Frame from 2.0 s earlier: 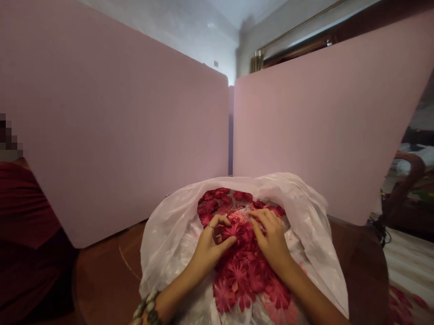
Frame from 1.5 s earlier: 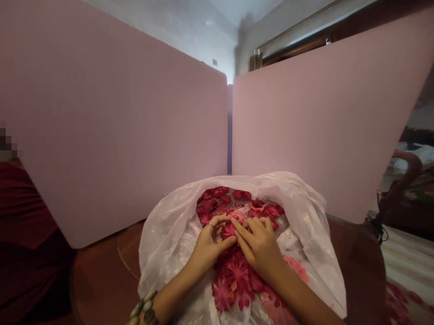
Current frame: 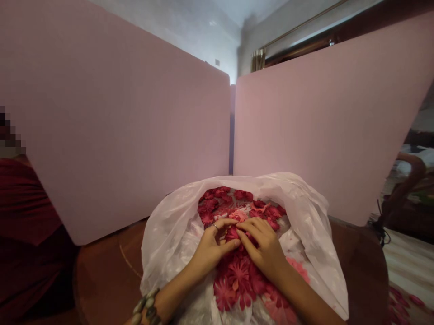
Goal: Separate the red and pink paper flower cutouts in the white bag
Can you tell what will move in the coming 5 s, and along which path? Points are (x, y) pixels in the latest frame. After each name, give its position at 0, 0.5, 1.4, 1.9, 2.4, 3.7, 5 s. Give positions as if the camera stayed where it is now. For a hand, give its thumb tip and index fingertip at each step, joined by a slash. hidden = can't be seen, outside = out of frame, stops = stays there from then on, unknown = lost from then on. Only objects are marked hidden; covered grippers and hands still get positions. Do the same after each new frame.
left hand: (243, 242)/(238, 224) (245, 243)/(241, 227) (238, 238)/(233, 236) (238, 235)/(233, 216) (238, 234)/(232, 221) (242, 244)/(238, 228) (240, 242)/(230, 227)
right hand: (242, 230)/(235, 230) (253, 230)/(243, 234) (257, 219)/(252, 222) (252, 221)/(244, 214) (241, 235)/(231, 220) (247, 226)/(242, 232) (246, 231)/(233, 223)

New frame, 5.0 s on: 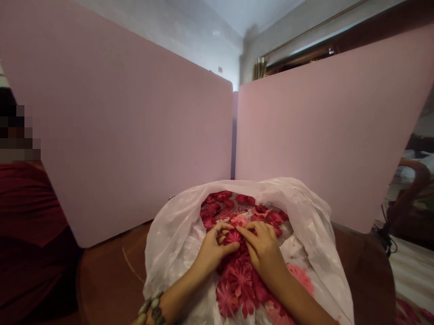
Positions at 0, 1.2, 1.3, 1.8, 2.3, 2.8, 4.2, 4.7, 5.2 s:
stack of red paper flower cutouts: (233, 237) (238, 246) (238, 246) (234, 241) (235, 244) (239, 233) (233, 235) (229, 228) (229, 230)
left hand: (243, 247)/(233, 231) (247, 256)/(238, 239) (247, 256)/(238, 239) (243, 243)/(240, 241) (244, 240)/(241, 244) (243, 238)/(230, 247) (230, 223)/(232, 239) (234, 231)/(226, 214) (235, 233)/(230, 221)
right hand: (249, 235)/(236, 227) (248, 233)/(243, 240) (249, 234)/(243, 240) (253, 233)/(247, 240) (257, 222)/(253, 222) (238, 238)/(241, 225) (270, 222)/(265, 213) (267, 225)/(260, 219) (265, 221)/(263, 228)

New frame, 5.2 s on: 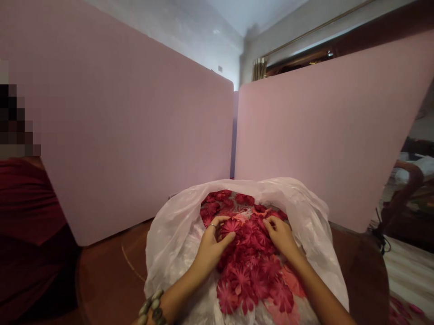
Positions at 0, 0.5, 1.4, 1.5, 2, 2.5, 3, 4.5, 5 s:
stack of red paper flower cutouts: (229, 229) (237, 233) (240, 237) (240, 237) (239, 237) (238, 237) (240, 234) (236, 242) (240, 237)
red paper flower cutout: hidden hidden hidden hidden hidden hidden (242, 234) (248, 227) hidden
left hand: (236, 231)/(230, 220) (241, 235)/(237, 228) (243, 234)/(237, 243) (243, 235)/(237, 243) (243, 233)/(237, 242) (239, 231)/(237, 239) (240, 232)/(237, 241) (242, 240)/(238, 243) (243, 235)/(235, 239)
right hand: (264, 220)/(262, 228) (253, 222)/(249, 218) (244, 232)/(239, 236) (243, 232)/(239, 237) (243, 233)/(237, 234) (240, 235)/(233, 230) (242, 229)/(240, 230) (252, 221)/(250, 225) (243, 232)/(240, 244)

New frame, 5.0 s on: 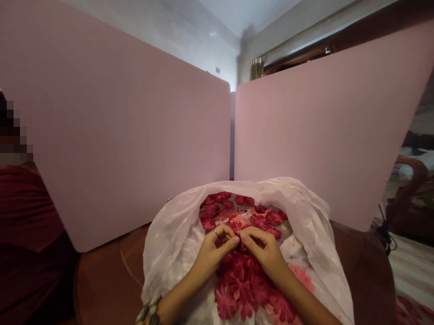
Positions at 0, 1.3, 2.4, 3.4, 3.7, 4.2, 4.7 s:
stack of red paper flower cutouts: (239, 240) (238, 241) (230, 246) (239, 244) (238, 243) stops
red paper flower cutout: hidden (241, 239) (259, 221) hidden hidden hidden hidden
right hand: (241, 235)/(239, 246) (243, 232)/(239, 242) (261, 216)/(264, 224) (242, 242)/(233, 238) (242, 244)/(232, 239) (241, 244)/(231, 243) (241, 241)/(234, 251)

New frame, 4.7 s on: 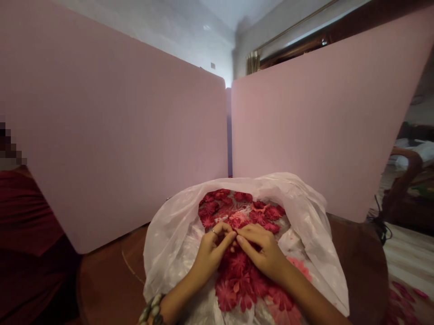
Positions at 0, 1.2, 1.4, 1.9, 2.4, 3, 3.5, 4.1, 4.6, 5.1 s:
stack of red paper flower cutouts: (235, 237) (228, 241) (232, 233) (236, 239) (237, 238) (232, 239) (234, 239) (228, 243) (229, 245) (235, 243)
red paper flower cutout: (237, 237) (259, 216) (257, 217) hidden hidden hidden hidden hidden hidden hidden
red paper flower cutout: hidden hidden hidden hidden hidden hidden (237, 238) (245, 230) (257, 218) hidden
left hand: (237, 232)/(233, 239) (234, 238)/(228, 240) (226, 236)/(223, 237) (239, 237)/(234, 239) (238, 235)/(232, 241) (234, 236)/(230, 241) (238, 238)/(233, 244) (235, 240)/(230, 244) (237, 243)/(227, 249) (247, 248)/(233, 248)
right hand: (239, 237)/(233, 247) (268, 211)/(263, 218) (267, 211)/(262, 217) (241, 235)/(236, 240) (242, 237)/(235, 243) (239, 242)/(230, 239) (237, 234)/(234, 241) (255, 216)/(256, 227) (264, 210)/(261, 218) (241, 228)/(238, 235)

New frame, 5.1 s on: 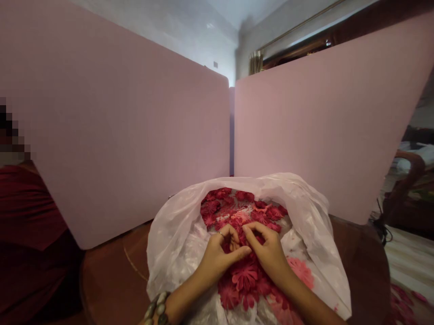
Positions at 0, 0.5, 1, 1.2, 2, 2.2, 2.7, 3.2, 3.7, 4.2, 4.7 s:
red paper flower cutout: hidden (245, 232) (253, 220) hidden hidden hidden hidden hidden hidden hidden hidden
red paper flower cutout: hidden hidden hidden hidden hidden hidden hidden hidden (239, 236) (248, 226) (245, 231)
left hand: (250, 247)/(236, 246) (241, 234)/(236, 245) (244, 242)/(229, 238) (248, 244)/(240, 243) (244, 236)/(238, 244) (243, 235)/(238, 245) (241, 232)/(237, 244) (241, 232)/(237, 244) (242, 232)/(237, 239) (238, 236)/(233, 241) (239, 237)/(231, 239)
right hand: (244, 227)/(241, 234) (250, 221)/(246, 226) (262, 212)/(257, 215) (251, 223)/(247, 228) (246, 230)/(249, 248) (246, 230)/(249, 248) (246, 230)/(247, 249) (244, 231)/(244, 248) (241, 238)/(235, 237) (262, 212)/(260, 221) (254, 221)/(252, 231)

